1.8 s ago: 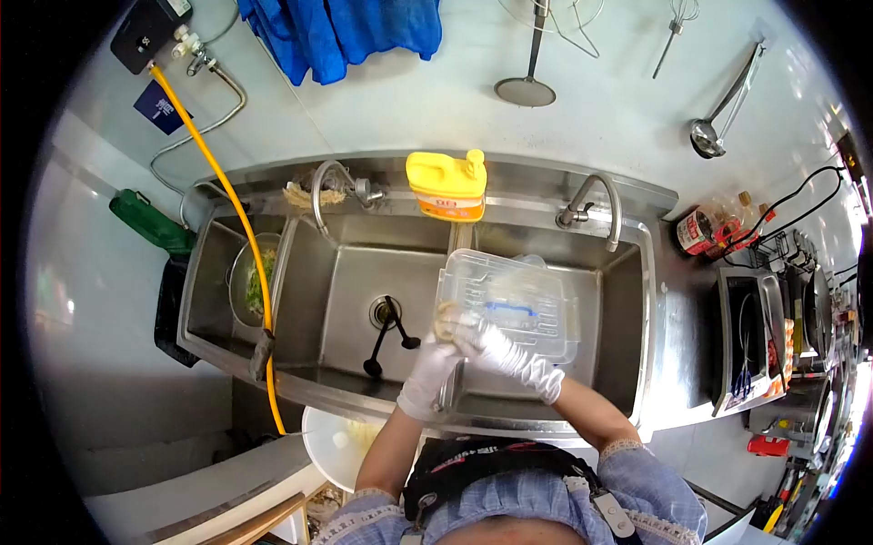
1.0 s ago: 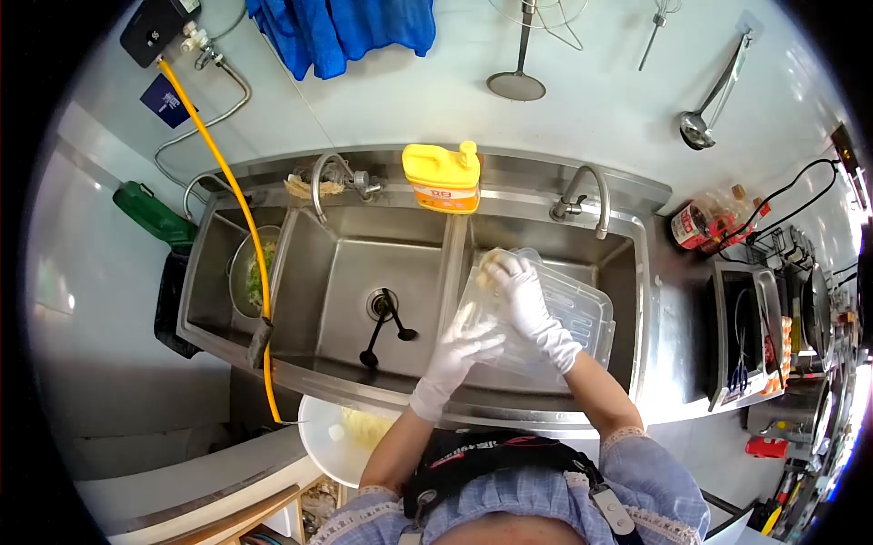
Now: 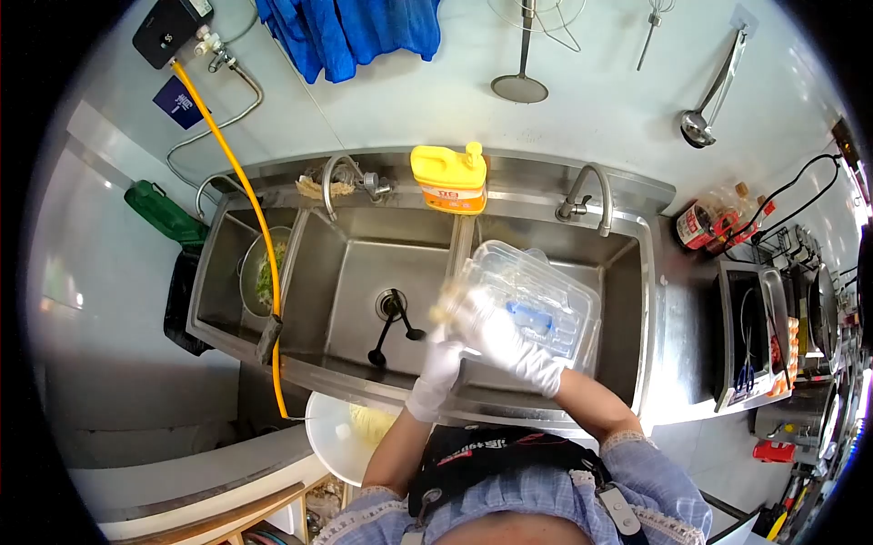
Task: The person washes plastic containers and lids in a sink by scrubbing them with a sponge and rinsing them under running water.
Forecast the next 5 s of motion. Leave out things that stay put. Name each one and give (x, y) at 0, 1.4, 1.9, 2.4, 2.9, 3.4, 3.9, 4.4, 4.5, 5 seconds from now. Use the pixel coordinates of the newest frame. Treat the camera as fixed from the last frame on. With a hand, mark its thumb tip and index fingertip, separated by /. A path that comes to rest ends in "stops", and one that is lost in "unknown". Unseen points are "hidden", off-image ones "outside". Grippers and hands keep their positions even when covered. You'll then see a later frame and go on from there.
clear plastic lid with blue handle: (525, 308) (480, 292) (490, 314) (500, 280) (506, 292) (531, 310) (535, 320) (516, 331) (516, 326) (522, 321)
beige scrubbing sponge: (447, 305) (535, 308) (563, 281) (493, 360) (539, 292) (520, 266) (506, 283) (531, 265) (556, 252) (504, 269)
left hand: (466, 334)/(462, 305) (422, 328)/(404, 295) (397, 315)/(419, 300) (440, 314)/(442, 292) (445, 327)/(451, 307) (471, 339)/(473, 317) (470, 339)/(475, 319) (464, 345)/(471, 327) (462, 346)/(469, 329) (497, 298)/(505, 276)
right hand: (460, 324)/(441, 306) (541, 325)/(542, 306) (562, 294)/(566, 278) (498, 368)/(495, 358) (542, 304)/(542, 291) (513, 285)/(511, 272) (511, 308)/(500, 290) (535, 283)/(536, 271) (551, 258)/(555, 251) (513, 267)/(512, 249)

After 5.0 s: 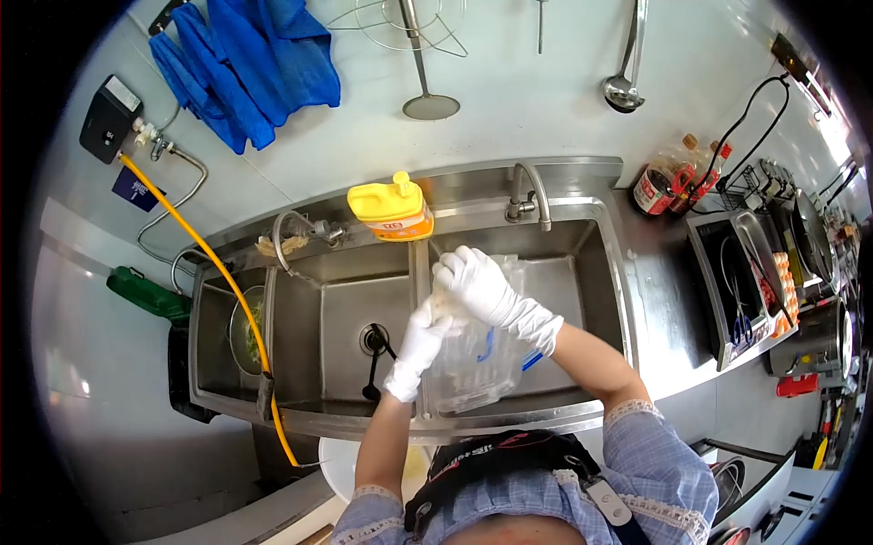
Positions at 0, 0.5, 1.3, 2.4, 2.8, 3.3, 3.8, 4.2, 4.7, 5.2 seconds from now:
clear plastic lid with blue handle: (477, 335) (480, 332) (482, 339) (501, 335) (501, 335) (480, 344) (478, 344) (472, 333) (512, 315) (494, 306)
beige scrubbing sponge: (445, 290) (476, 269) (482, 271) (457, 287) (462, 282) (481, 265) (479, 271) (490, 268) (569, 298) (577, 266)
left hand: (451, 318)/(454, 294) (444, 328)/(444, 313) (447, 337)/(447, 322) (456, 338)/(459, 325) (458, 337)/(460, 325) (444, 337)/(447, 327) (442, 337)/(447, 328) (437, 332)/(439, 321) (479, 349)/(452, 313) (438, 346)/(442, 318)
right hand: (453, 286)/(448, 270) (475, 282)/(470, 261) (473, 288)/(471, 270) (463, 309)/(455, 286) (468, 307)/(459, 283) (488, 273)/(476, 249) (481, 276)/(475, 266) (492, 271)/(485, 258) (568, 292)/(557, 280) (578, 258)/(569, 254)

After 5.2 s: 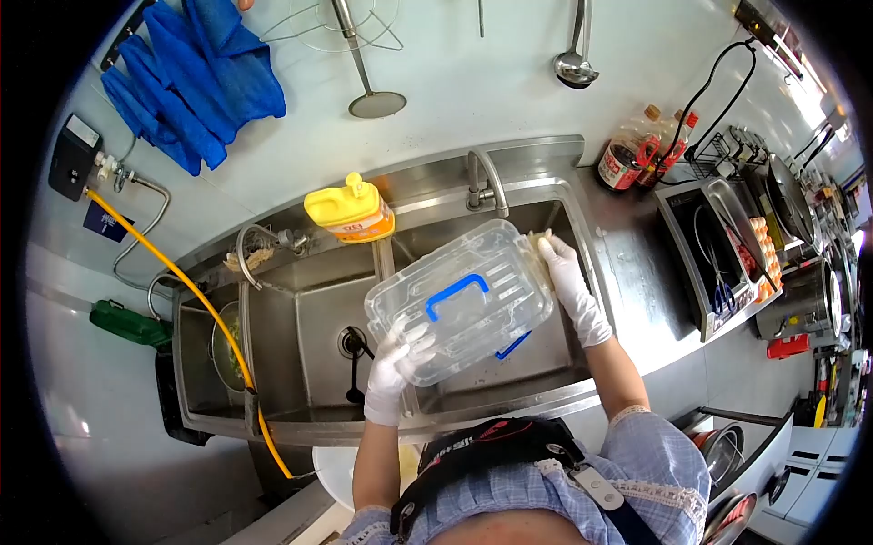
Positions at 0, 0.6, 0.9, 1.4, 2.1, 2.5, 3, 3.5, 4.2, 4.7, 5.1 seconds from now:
clear plastic lid with blue handle: (458, 300) (435, 284) (428, 293) (425, 304) (418, 302) (449, 327) (448, 321) (449, 319) (457, 298) (450, 291) (427, 271)
beige scrubbing sponge: (540, 251) (449, 321) (463, 311) (483, 272) (487, 281) (470, 256) (438, 268) (393, 304) (412, 316) (426, 371) (438, 337)
left hand: (405, 346)/(408, 317) (397, 346)/(386, 314) (392, 352)/(381, 321) (403, 370)/(392, 336) (396, 369)/(387, 338) (421, 376)/(420, 345) (422, 360)/(422, 333) (427, 350)/(423, 319) (392, 315)/(414, 293) (402, 316)/(387, 291) (400, 330)/(390, 305)
right hand: (540, 242)/(531, 239) (454, 337)/(441, 314) (461, 336)/(449, 310) (494, 279)/(486, 256) (491, 295)/(488, 273) (479, 261)/(472, 243) (441, 288)/(434, 263) (411, 328)/(387, 308) (435, 352)/(410, 331) (442, 373)/(415, 366) (451, 354)/(437, 345)

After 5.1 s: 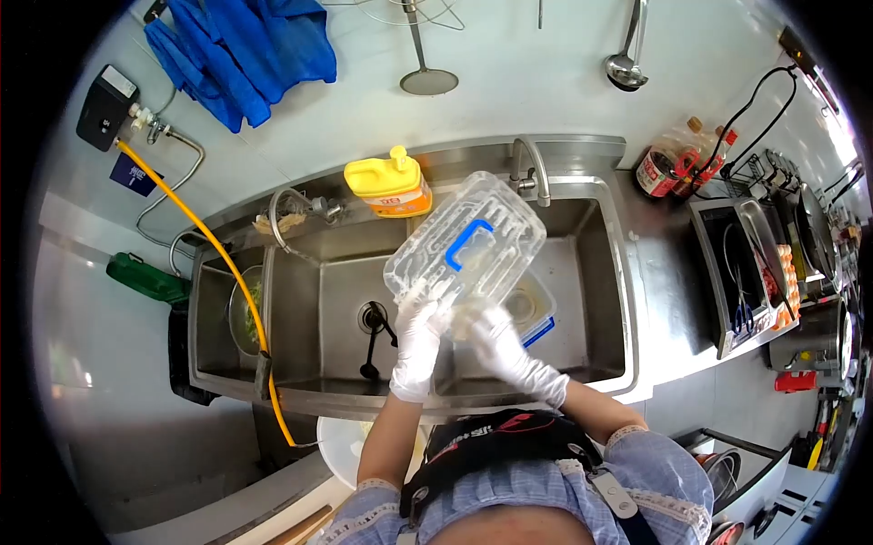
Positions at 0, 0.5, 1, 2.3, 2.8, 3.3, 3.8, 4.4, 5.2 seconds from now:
clear plastic lid with blue handle: (465, 249) (449, 259) (455, 261) (439, 255) (453, 267) (451, 260) (466, 265) (456, 301) (487, 299)
beige scrubbing sponge: (469, 316) (471, 281) (468, 308) (473, 281) (466, 268) (450, 292) (445, 259) (477, 223) (458, 236)
left hand: (432, 305)/(423, 279) (430, 327)/(424, 299) (431, 330)/(430, 306) (412, 322)/(414, 306) (426, 324)/(420, 296) (424, 319)/(420, 294) (435, 324)/(427, 296) (425, 353)/(420, 320) (441, 324)/(443, 305)
right hand: (480, 334)/(468, 324) (480, 304)/(464, 285) (479, 322)/(463, 304) (480, 305)/(463, 288) (469, 276)/(465, 269) (456, 299)/(456, 292) (451, 273)/(448, 269) (482, 240)/(470, 212) (475, 244)/(454, 220)

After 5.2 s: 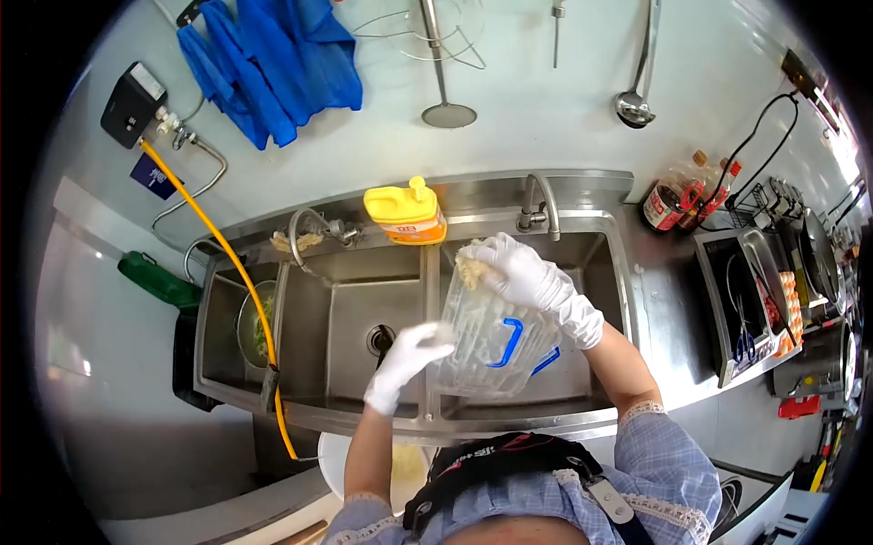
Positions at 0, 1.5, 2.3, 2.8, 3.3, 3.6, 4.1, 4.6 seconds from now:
clear plastic lid with blue handle: (496, 327) (460, 327) (451, 315) (443, 325) (441, 321) (432, 307) (461, 312) (466, 298)
beige scrubbing sponge: (472, 267) (485, 244) (450, 313) (491, 326) (479, 296) (487, 365) (531, 295) (547, 228)
left hand: (451, 349)/(453, 332) (438, 336)/(433, 322) (427, 327)/(426, 315) (425, 338)/(422, 324) (419, 331)/(413, 315) (398, 317)/(395, 308) (378, 313)/(368, 306) (389, 321)/(406, 312)
right hand: (488, 275)/(468, 251) (491, 261)/(494, 235) (469, 330)/(450, 301) (499, 335)/(501, 316) (490, 305)/(487, 288) (498, 376)/(491, 359) (524, 311)/(519, 289) (537, 235)/(543, 221)

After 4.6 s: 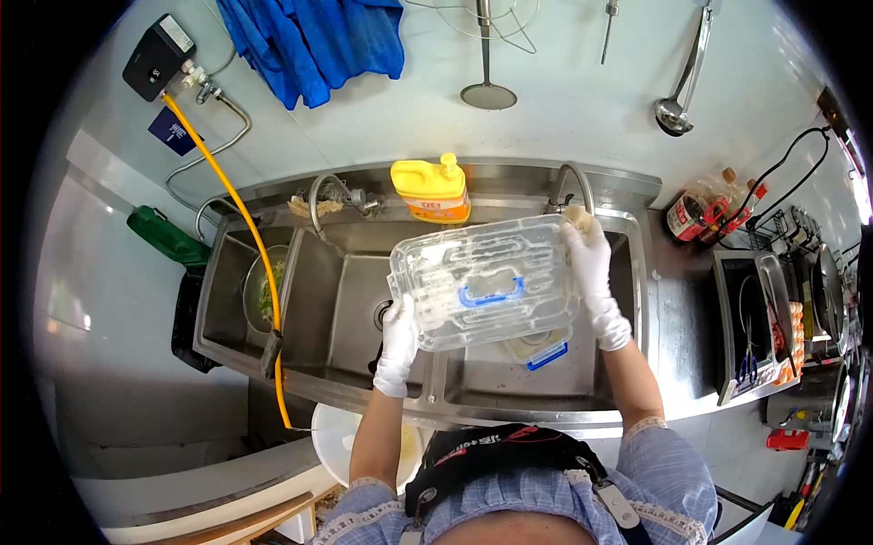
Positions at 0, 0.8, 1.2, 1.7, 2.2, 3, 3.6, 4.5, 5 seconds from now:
clear plastic lid with blue handle: (484, 282) (438, 306) (397, 333) (429, 377) stops
beige scrubbing sponge: (577, 221) (554, 289) hidden hidden hidden (595, 316) (558, 319) (632, 257) (636, 277)
clear plastic container with blue latches: (528, 311) (528, 311) (521, 304) (518, 307) (569, 309) (556, 316) (570, 285) (562, 305) (561, 299)
left hand: (405, 296)/(423, 289) (376, 332)/(388, 326) (332, 355)/(345, 357) (369, 402)/(365, 402) (519, 363)/(516, 356) (512, 288)/(498, 292) (527, 270)/(522, 256) (520, 302)/(517, 281) (515, 300)/(508, 281)
right hand: (567, 226)/(573, 213) (555, 287)/(556, 281) (539, 354)/(537, 348) (545, 349)/(547, 344) (540, 358)/(548, 353) (585, 322)/(596, 313) (549, 332)/(549, 323) (619, 271)/(618, 254) (625, 295)/(642, 271)

